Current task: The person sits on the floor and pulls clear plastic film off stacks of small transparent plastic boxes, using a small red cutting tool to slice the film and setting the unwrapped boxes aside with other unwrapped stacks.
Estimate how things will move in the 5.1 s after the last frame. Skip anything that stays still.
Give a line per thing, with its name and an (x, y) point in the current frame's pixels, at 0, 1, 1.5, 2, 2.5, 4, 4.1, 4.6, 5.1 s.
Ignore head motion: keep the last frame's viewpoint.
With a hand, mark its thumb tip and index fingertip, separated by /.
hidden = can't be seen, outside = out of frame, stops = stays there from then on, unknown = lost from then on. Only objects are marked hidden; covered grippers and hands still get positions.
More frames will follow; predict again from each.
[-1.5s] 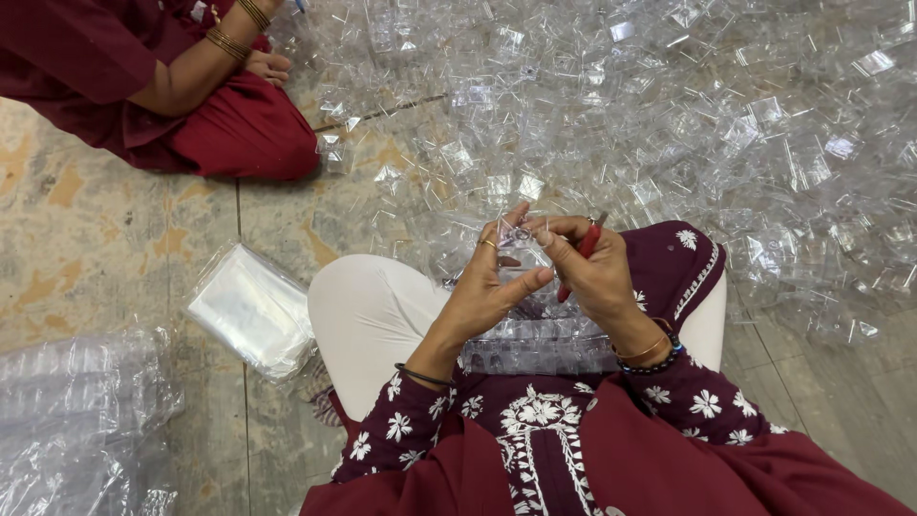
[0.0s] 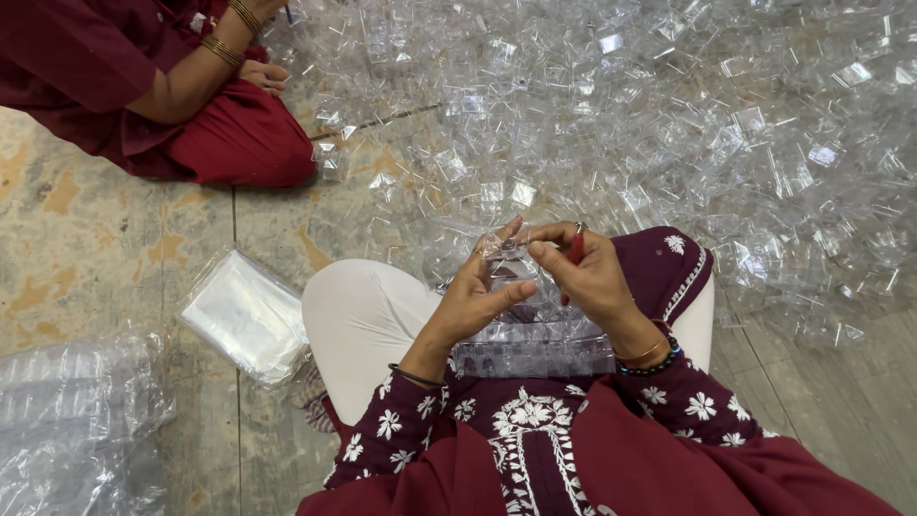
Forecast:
small red cutting tool: (576, 251) (563, 245) (575, 249) (559, 248) (564, 254) (537, 285) stops
small clear plastic box: (513, 262) (516, 262) (513, 267) (514, 274) (510, 294) (506, 258) (504, 257) (493, 267) (503, 263)
left hand: (533, 289)/(520, 222) (536, 284)/(520, 229) (492, 248)/(512, 239) (496, 255)/(508, 254) (488, 265)/(521, 275) (526, 257)/(492, 196) (524, 255)/(490, 194) (468, 246)/(464, 198) (509, 260)/(483, 199)
right hand: (540, 247)/(531, 242) (534, 232)/(532, 233) (539, 249)/(528, 244) (526, 250)/(533, 245) (536, 255)/(553, 260) (514, 302)/(547, 300) (513, 301)/(546, 301) (506, 295)/(541, 300) (508, 306)/(550, 297)

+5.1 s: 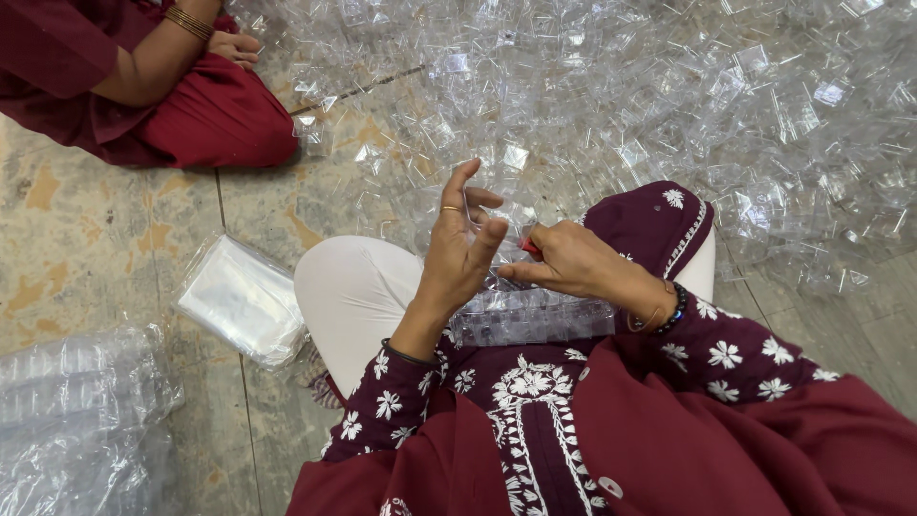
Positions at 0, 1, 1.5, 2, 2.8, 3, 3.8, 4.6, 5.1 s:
small red cutting tool: (529, 247) (544, 248) (581, 190) (561, 221) (545, 249) (557, 256) (579, 208) (520, 309) (679, 202)
small clear plastic box: (496, 229) (497, 243) (489, 230) (508, 238) (499, 231) (488, 226) (510, 228) (477, 230) (532, 261)
clear plastic bag of stacked boxes: (530, 314) (530, 314) (530, 314) (530, 314) (530, 314) (530, 314) (530, 314) (537, 285) (539, 311)
left hand: (500, 226)/(470, 163) (454, 229)/(474, 172) (430, 206)/(471, 174) (463, 242)/(497, 185) (520, 268)/(471, 182) (512, 253)/(457, 174) (496, 233)/(500, 203) (496, 233)/(456, 188) (557, 284)/(529, 219)
right hand: (504, 273)/(547, 262) (512, 237)/(515, 241) (548, 194)/(555, 176) (528, 235)/(520, 208) (520, 269)/(555, 268) (523, 277)/(557, 276) (550, 231)/(563, 205) (497, 328)/(533, 316) (651, 196)/(651, 188)

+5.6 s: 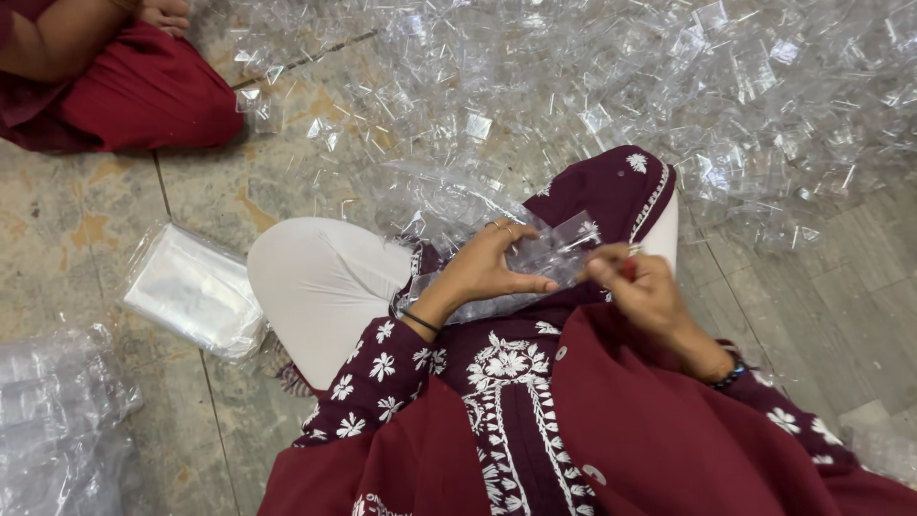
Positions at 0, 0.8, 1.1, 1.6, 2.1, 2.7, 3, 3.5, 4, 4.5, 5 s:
small red cutting tool: (626, 268) (523, 133) (556, 149) (551, 181) (563, 193) (555, 175) (535, 181) (526, 190) (504, 214) (502, 225) (504, 226)
small clear plastic box: (533, 258) (568, 277) hidden hidden hidden hidden hidden hidden hidden hidden hidden
small clear plastic box: hidden (530, 121) (520, 130) (510, 175) (526, 197) (501, 205) (453, 185) (453, 188) (466, 195) stops
left hand: (549, 295)/(532, 236) (562, 294)/(570, 268) (534, 269)/(538, 252) (514, 191)/(501, 150) (494, 212)/(501, 202) (438, 173)/(492, 175) (431, 166)/(436, 144) (439, 186)/(417, 132) (461, 195)/(429, 131) (474, 197)/(432, 135) (472, 198)/(432, 138)
right hand: (596, 262)/(586, 266) (520, 144)/(512, 131) (533, 156)/(521, 149) (519, 192)/(525, 191) (510, 219)/(514, 185) (535, 193)/(534, 200) (491, 194)/(494, 180) (504, 181)/(494, 178) (477, 237)/(515, 227) (476, 239)/(514, 237) (479, 237)/(511, 243)

